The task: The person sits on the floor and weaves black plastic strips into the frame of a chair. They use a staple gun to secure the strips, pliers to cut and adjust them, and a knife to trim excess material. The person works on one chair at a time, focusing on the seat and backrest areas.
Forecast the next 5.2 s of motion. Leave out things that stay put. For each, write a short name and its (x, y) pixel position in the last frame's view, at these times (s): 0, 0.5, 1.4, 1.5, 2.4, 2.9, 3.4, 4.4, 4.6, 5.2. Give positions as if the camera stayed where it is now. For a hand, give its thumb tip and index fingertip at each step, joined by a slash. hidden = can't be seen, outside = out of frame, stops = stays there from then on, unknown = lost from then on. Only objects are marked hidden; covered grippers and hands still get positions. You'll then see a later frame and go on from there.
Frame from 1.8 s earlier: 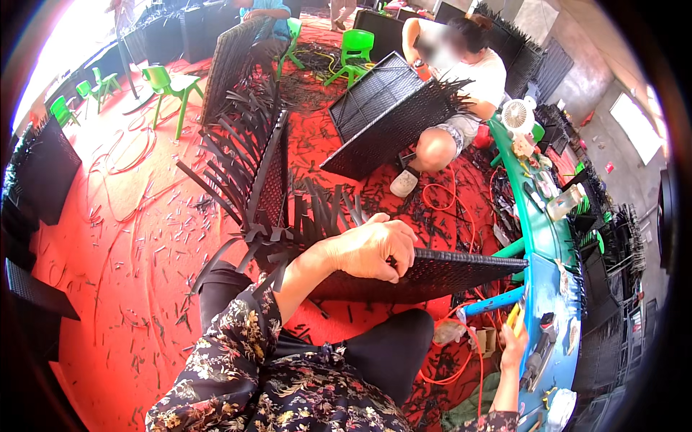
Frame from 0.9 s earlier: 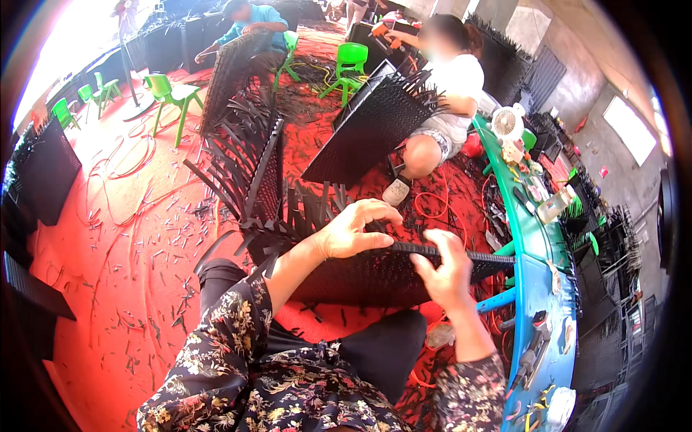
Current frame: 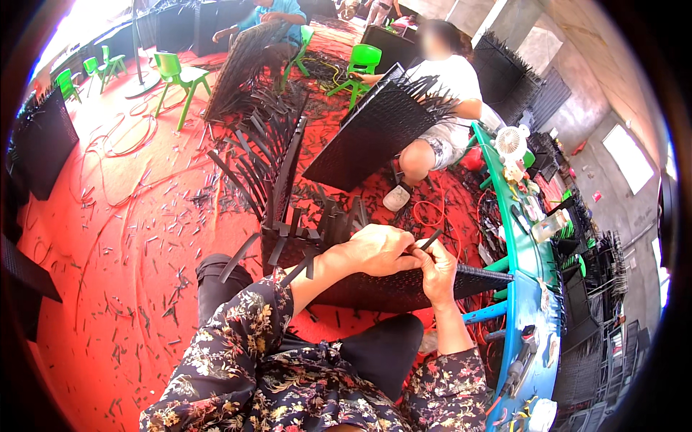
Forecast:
black woven chair frame: (351, 289) (357, 291) (362, 300) (356, 307) (335, 308) (336, 296) (355, 303) stops
left hand: (412, 265)/(406, 247) (397, 268)/(399, 253) (396, 279)/(402, 271) (397, 280)/(400, 269) (387, 292)/(377, 280) (390, 270)/(381, 260) (394, 280)/(382, 269) (391, 271)/(383, 268) stops
right hand: (415, 250)/(416, 251) (414, 243)/(414, 246) (423, 251)/(423, 257) (424, 250)/(424, 255) (402, 258)/(407, 271) (402, 234)/(405, 249) (405, 243)/(414, 256) (406, 242)/(421, 254) (410, 242)/(416, 253) (412, 244)/(413, 248)

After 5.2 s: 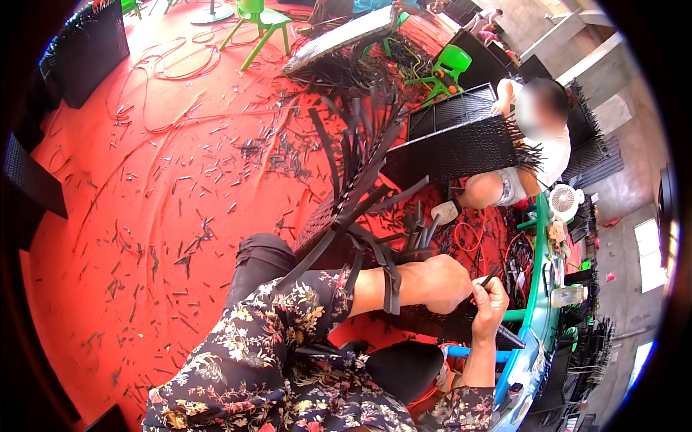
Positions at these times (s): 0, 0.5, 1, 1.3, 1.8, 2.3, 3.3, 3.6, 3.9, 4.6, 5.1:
black woven chair frame: (405, 321) (398, 318) (399, 309) (396, 309) (407, 318) (416, 321) (408, 313) (406, 316) (406, 315) (402, 311) (414, 319)
left hand: (449, 305)/(441, 297) (451, 315)/(443, 298) (441, 295)/(447, 285) (440, 297)/(444, 285) (441, 301)/(441, 286) (443, 301)/(444, 291) (436, 293)/(452, 286) (437, 293)/(452, 288) (438, 293)/(454, 289) (437, 286)/(450, 282) (439, 297)/(442, 281)
right hand: (476, 287)/(474, 290) (474, 289)/(473, 292) (486, 281)/(482, 289) (491, 294)/(482, 302) (504, 283)/(497, 296) (449, 245)/(450, 252) (458, 267)/(449, 259) (446, 281)/(440, 270) (443, 285)/(433, 273) (452, 303)/(459, 304) (467, 270)/(472, 272)

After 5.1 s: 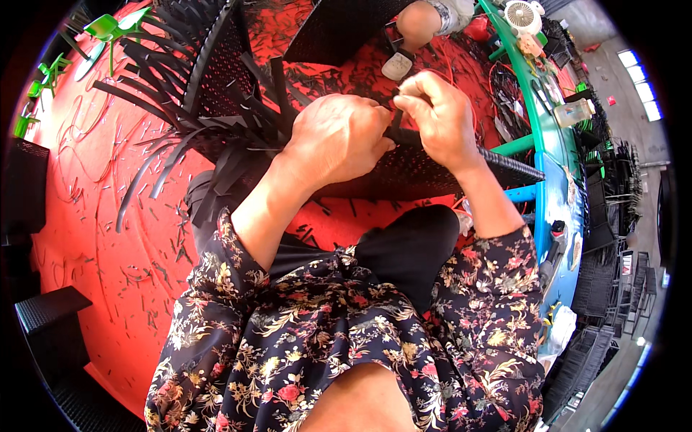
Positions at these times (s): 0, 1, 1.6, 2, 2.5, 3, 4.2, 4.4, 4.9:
black woven chair frame: (362, 186) (381, 171) (400, 139) (364, 137) (334, 152) (356, 175) (288, 153) (293, 151) (347, 166)
grey pneumatic staple gun: (554, 251) (554, 251) (554, 251) (549, 251) (532, 212) (468, 174) (469, 186) (467, 178) (537, 200)
left hand: (383, 146)/(376, 126) (368, 133)/(368, 119) (332, 99)/(332, 86) (313, 100)/(310, 85) (353, 105)/(348, 90) (382, 129)/(380, 117) (382, 142)/(391, 127) (377, 141)/(390, 122) (367, 128)/(366, 108)
right hand: (397, 98)/(406, 96) (456, 165)/(478, 131) (546, 194)/(564, 194) (533, 250)/(538, 257) (518, 232)/(523, 218) (469, 245)/(467, 235) (477, 237)/(472, 238) (469, 232)/(466, 235) (534, 220)/(533, 211)

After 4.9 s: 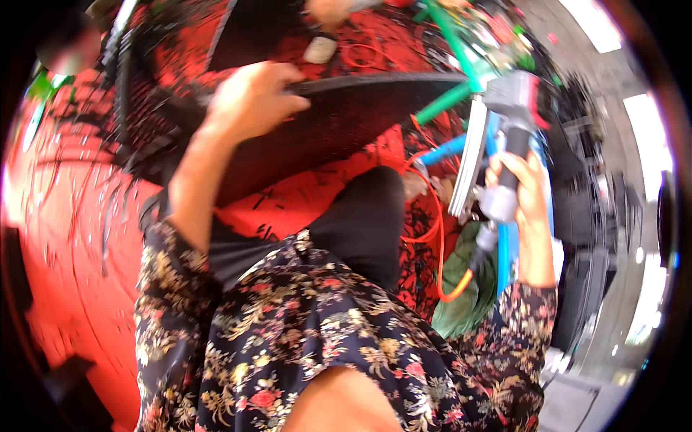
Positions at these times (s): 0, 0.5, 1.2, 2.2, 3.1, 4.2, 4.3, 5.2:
black woven chair frame: (287, 146) (288, 110) (286, 99) (251, 130) (277, 119) (278, 116) (268, 124) (245, 148)
grey pneumatic staple gun: (504, 135) (517, 180) stops
wooden-handled hammer: (530, 304) (530, 304) (532, 295) (402, 92) (471, 83) (529, 266) stops
yellow-handled cutting pliers: (537, 259) (537, 259) (537, 259) (537, 259) (537, 259) (528, 250) (529, 263) (285, 66)
left hand: (299, 100)/(295, 80) (213, 67)/(220, 46) (186, 48)/(191, 33) (271, 74)/(280, 22) (272, 77)/(287, 26) (176, 96)/(191, 32) (190, 103)/(202, 40) (308, 62)/(322, 47)
right hand: (506, 158)/(502, 149) (506, 186)/(522, 182) (514, 305)/(519, 305) (450, 191)/(453, 145) (471, 185)/(482, 146) (517, 270)/(516, 267) (525, 272)/(526, 268) (320, 122)/(321, 35)

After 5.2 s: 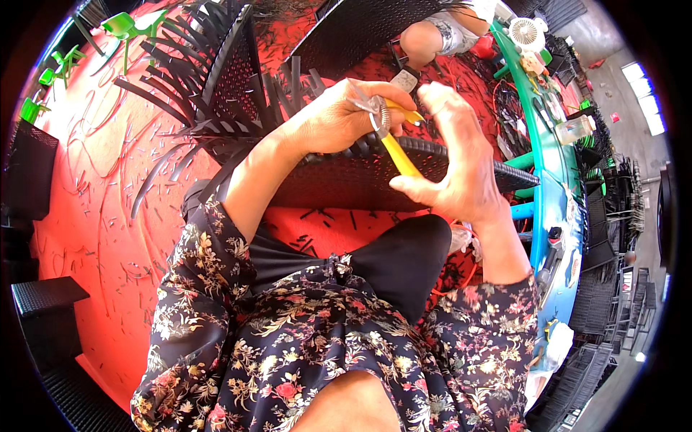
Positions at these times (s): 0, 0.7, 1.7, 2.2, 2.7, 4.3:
black woven chair frame: (330, 178) (337, 179) (317, 170) (317, 170) (340, 186) (358, 187)
yellow-handled cutting pliers: (389, 132) (428, 156) (545, 267) (545, 321) stops
left hand: (399, 120)/(413, 107) (382, 123)/(380, 121) (322, 64)/(315, 41) (329, 57)/(340, 37) (367, 108)/(371, 87) (356, 148)/(369, 130)
right hand: (397, 174)/(416, 101) (445, 196)/(455, 149) (538, 262)/(542, 267) (452, 174)/(466, 150) (382, 129)/(388, 127) (350, 103)/(357, 98)

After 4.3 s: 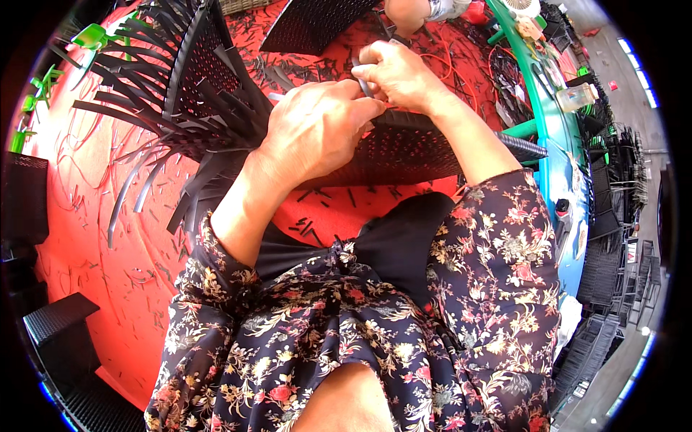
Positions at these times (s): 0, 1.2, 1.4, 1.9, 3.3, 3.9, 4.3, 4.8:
black woven chair frame: (362, 162) (318, 154) (317, 157) (317, 164) (341, 144) (326, 143) (325, 124) (315, 115)
left hand: (361, 126)/(375, 106) (350, 114)/(358, 96) (352, 115)/(359, 95) (357, 120)/(364, 100) (360, 116)/(365, 95) (348, 108)/(354, 90) (343, 79)/(348, 62) (343, 59)/(352, 44)
right hand: (354, 74)/(362, 69) (373, 104)/(370, 72) (370, 116)/(378, 88) (376, 119)/(384, 88) (429, 128)/(447, 114) (396, 117)/(427, 83) (461, 108)/(467, 92) (382, 140)/(375, 143)

